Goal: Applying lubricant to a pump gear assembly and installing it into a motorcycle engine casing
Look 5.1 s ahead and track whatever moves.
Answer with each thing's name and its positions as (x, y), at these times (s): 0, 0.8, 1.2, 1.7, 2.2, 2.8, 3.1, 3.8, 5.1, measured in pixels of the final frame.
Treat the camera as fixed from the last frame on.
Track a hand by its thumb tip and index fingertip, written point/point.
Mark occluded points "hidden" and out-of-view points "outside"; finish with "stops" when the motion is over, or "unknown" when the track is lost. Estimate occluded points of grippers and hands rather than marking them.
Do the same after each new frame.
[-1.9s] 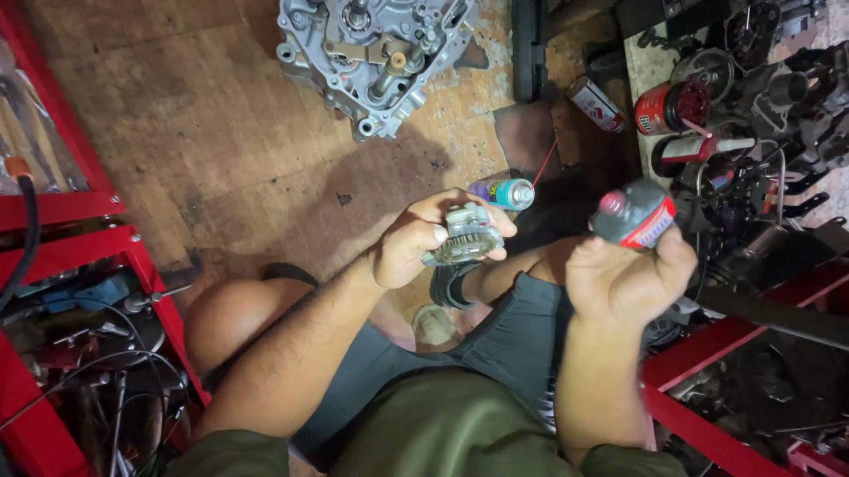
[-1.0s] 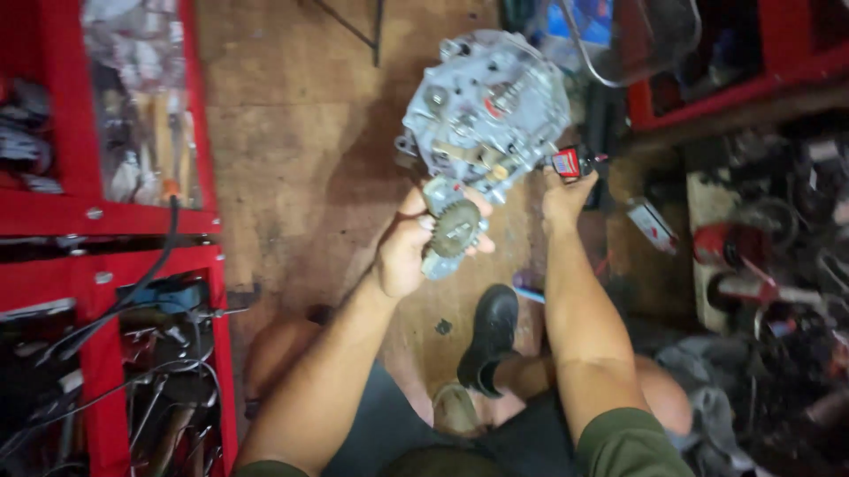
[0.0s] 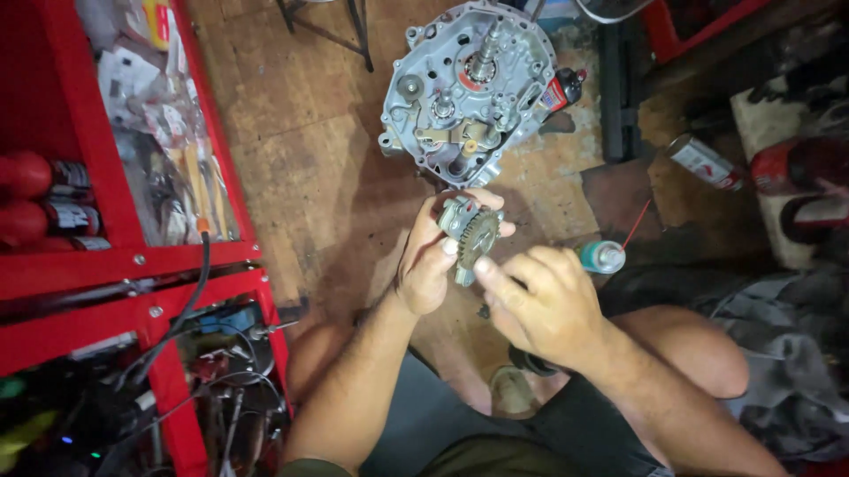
metal oil pump with gear: (471, 236) (498, 230) (477, 233) (486, 240) (473, 237) (468, 235) (455, 248) (469, 249) (509, 253)
left hand: (456, 242)/(476, 200) (485, 237)/(505, 206) (463, 237)/(488, 210) (475, 248)/(493, 216) (457, 243)/(482, 210) (441, 242)/(475, 210) (432, 248)/(462, 211) (447, 249)/(492, 231) (490, 241)/(528, 244)
right hand: (491, 293)/(480, 268) (527, 266)/(498, 243) (514, 284)/(492, 266) (531, 292)/(507, 268) (533, 291)/(505, 263) (514, 287)/(500, 257) (506, 252)/(518, 226) (541, 252)/(553, 238) (557, 278)/(545, 226)

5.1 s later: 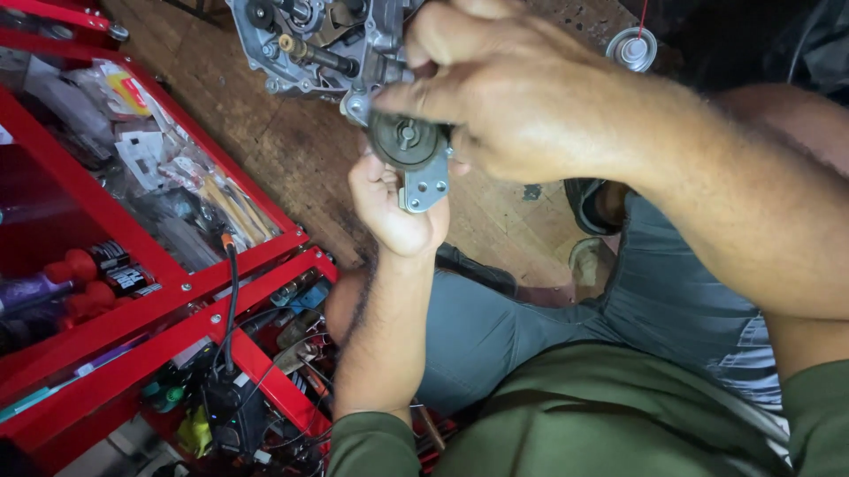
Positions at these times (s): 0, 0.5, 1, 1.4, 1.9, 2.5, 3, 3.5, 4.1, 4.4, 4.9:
metal oil pump with gear: (402, 143) (406, 127) (431, 113) (427, 124) (430, 125) (401, 145) (415, 169) (442, 170) (461, 152) (431, 128) (472, 92)
left hand: (373, 143)/(418, 121) (396, 143)/(402, 119) (441, 138)/(394, 91) (432, 147)/(385, 98) (437, 146)/(390, 100) (373, 159)/(383, 96) (387, 173)/(412, 105) (422, 192)/(444, 118) (485, 180)/(437, 165) (449, 152)/(394, 156) (478, 126)/(412, 131)
right hand: (446, 145)/(379, 98) (491, 161)/(411, 146) (529, 109)/(439, 70) (513, 121)/(445, 115) (541, 120)/(481, 127) (456, 162)/(395, 179) (457, 148)/(417, 107) (507, 157)/(477, 126) (513, 167)/(467, 175) (499, 114)/(461, 130) (509, 89)/outside

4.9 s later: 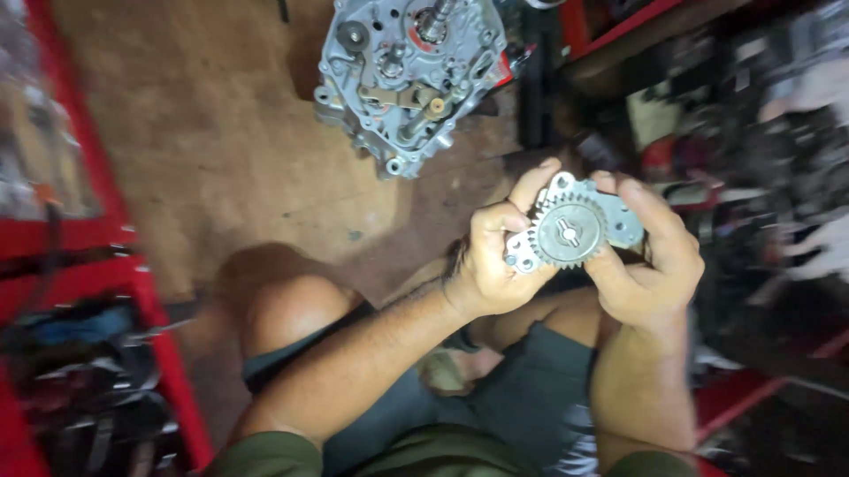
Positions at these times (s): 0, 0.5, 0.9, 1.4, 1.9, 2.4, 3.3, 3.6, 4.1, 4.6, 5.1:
metal oil pump with gear: (572, 229) (603, 231) (598, 231) (593, 231) (589, 217) (519, 226) (516, 225) (507, 224) (480, 233) (443, 215) (459, 211)
black lubricant bottle with red label: (508, 65) (508, 65) (508, 65) (508, 65) (508, 65) (508, 65) (508, 65) (508, 65) (508, 65) (502, 73) (601, 92)
left hand: (563, 251)/(516, 228) (594, 258)/(548, 226) (592, 260)/(547, 225) (587, 259)/(544, 226) (588, 251)/(572, 211) (508, 228)/(535, 197) (505, 233)/(523, 192) (494, 228)/(517, 191) (465, 229)/(493, 204) (413, 198)/(461, 186) (441, 196)/(478, 184)
right hand: (583, 239)/(625, 187) (621, 235)/(675, 187) (617, 242)/(664, 188) (609, 239)/(649, 186) (596, 232)/(629, 166) (532, 310)/(546, 211) (524, 350)/(531, 247) (533, 322)/(562, 230) (573, 169)/(574, 120) (479, 87)/(495, 82) (594, 104)/(621, 80)

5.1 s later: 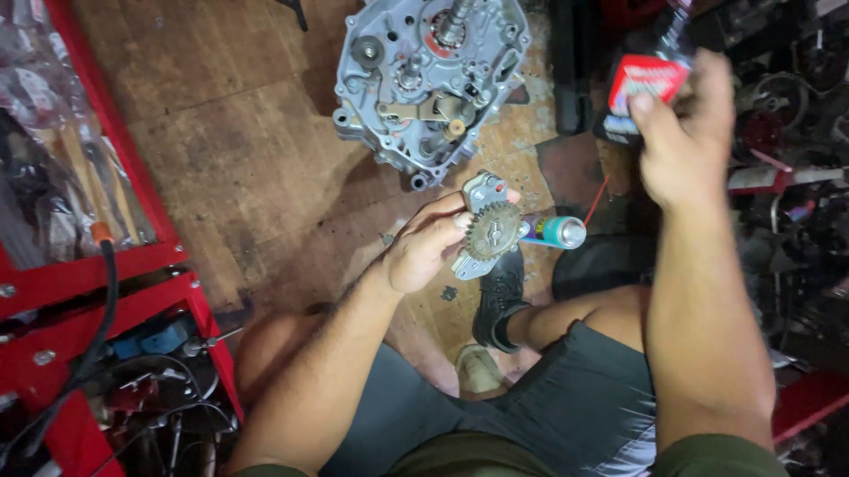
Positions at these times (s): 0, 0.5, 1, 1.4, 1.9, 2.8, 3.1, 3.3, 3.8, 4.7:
metal oil pump with gear: (490, 229) (521, 235) (529, 240) (528, 239) (527, 242) (527, 242) (520, 230) (514, 225) (472, 185) (468, 162)
black lubricant bottle with red label: (646, 85) (647, 192) (640, 204) (630, 207) (630, 210) (625, 211) (625, 208) (632, 208) (570, 76) (531, 48)
left hand: (469, 216)/(509, 198) (508, 224)/(543, 206) (518, 229)/(547, 208) (516, 227)/(546, 212) (514, 228)/(551, 214) (513, 227)/(551, 212) (501, 220)/(539, 200) (490, 214)/(529, 193) (444, 180)/(472, 142) (440, 163)/(461, 127)
right hand: (639, 96)/(670, 67) (659, 193)/(680, 163) (659, 204)/(670, 178) (683, 215)/(663, 168) (690, 208)/(668, 175) (683, 208)/(660, 176) (655, 212)/(659, 175) (648, 204)/(662, 177) (563, 83)/(584, 75) (561, 144)/(538, 108)

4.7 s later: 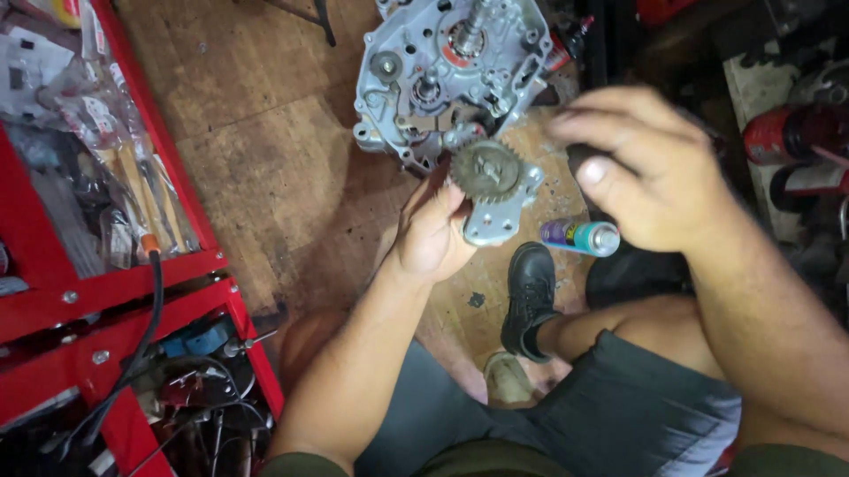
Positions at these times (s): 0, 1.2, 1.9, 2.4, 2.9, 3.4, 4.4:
metal oil pump with gear: (490, 180) (599, 383) (588, 354) (598, 370) (581, 367) (567, 352) (579, 382)
left hand: (460, 183)/(482, 145) (594, 426)/(567, 320) (578, 387)/(558, 316) (587, 411)/(564, 331) (569, 417)/(546, 323) (565, 393)/(546, 310) (568, 422)/(554, 339)
right hand: (582, 166)/(558, 127) outside/(673, 419) outside/(641, 466) outside/(671, 399) outside/(655, 427) outside/(670, 435) (644, 473)/(685, 382)

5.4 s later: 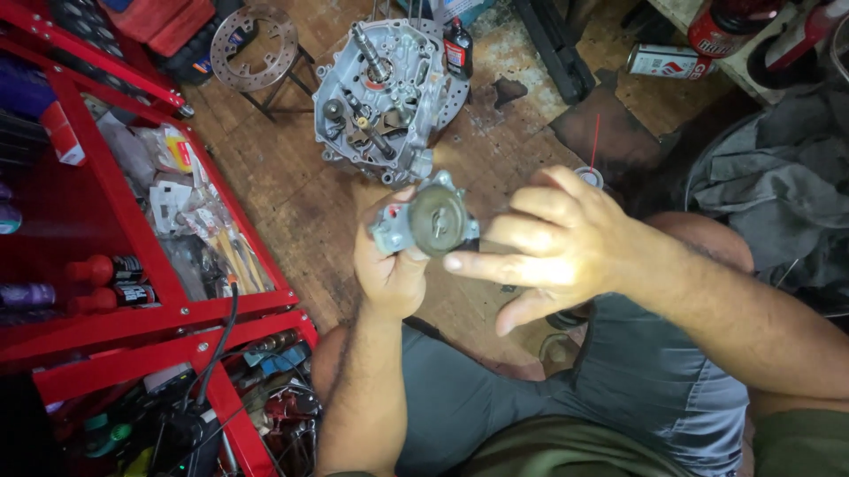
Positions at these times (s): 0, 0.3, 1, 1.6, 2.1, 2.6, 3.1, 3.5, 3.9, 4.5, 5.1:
metal oil pump with gear: (428, 220) (448, 229) (473, 190) (434, 202) (419, 216) (426, 230) (424, 216) (433, 228) (423, 217) (433, 218) (439, 229)
left hand: (420, 249)/(403, 196) (463, 255)/(423, 214) (451, 219)/(415, 185) (438, 222)/(423, 184) (409, 233)/(405, 194) (408, 238)/(419, 191) (416, 233)/(420, 188) (424, 235)/(426, 188) (414, 228)/(420, 189) (429, 239)/(412, 198) (439, 250)/(415, 209)
right hand: (505, 341)/(452, 260) (512, 277)/(470, 185) (622, 196)/(522, 207) (502, 298)/(440, 208) (489, 290)/(463, 180) (491, 310)/(445, 181) (501, 358)/(444, 246) (490, 314)/(442, 178) (505, 338)/(460, 239) (507, 333)/(469, 241) (500, 341)/(458, 263)

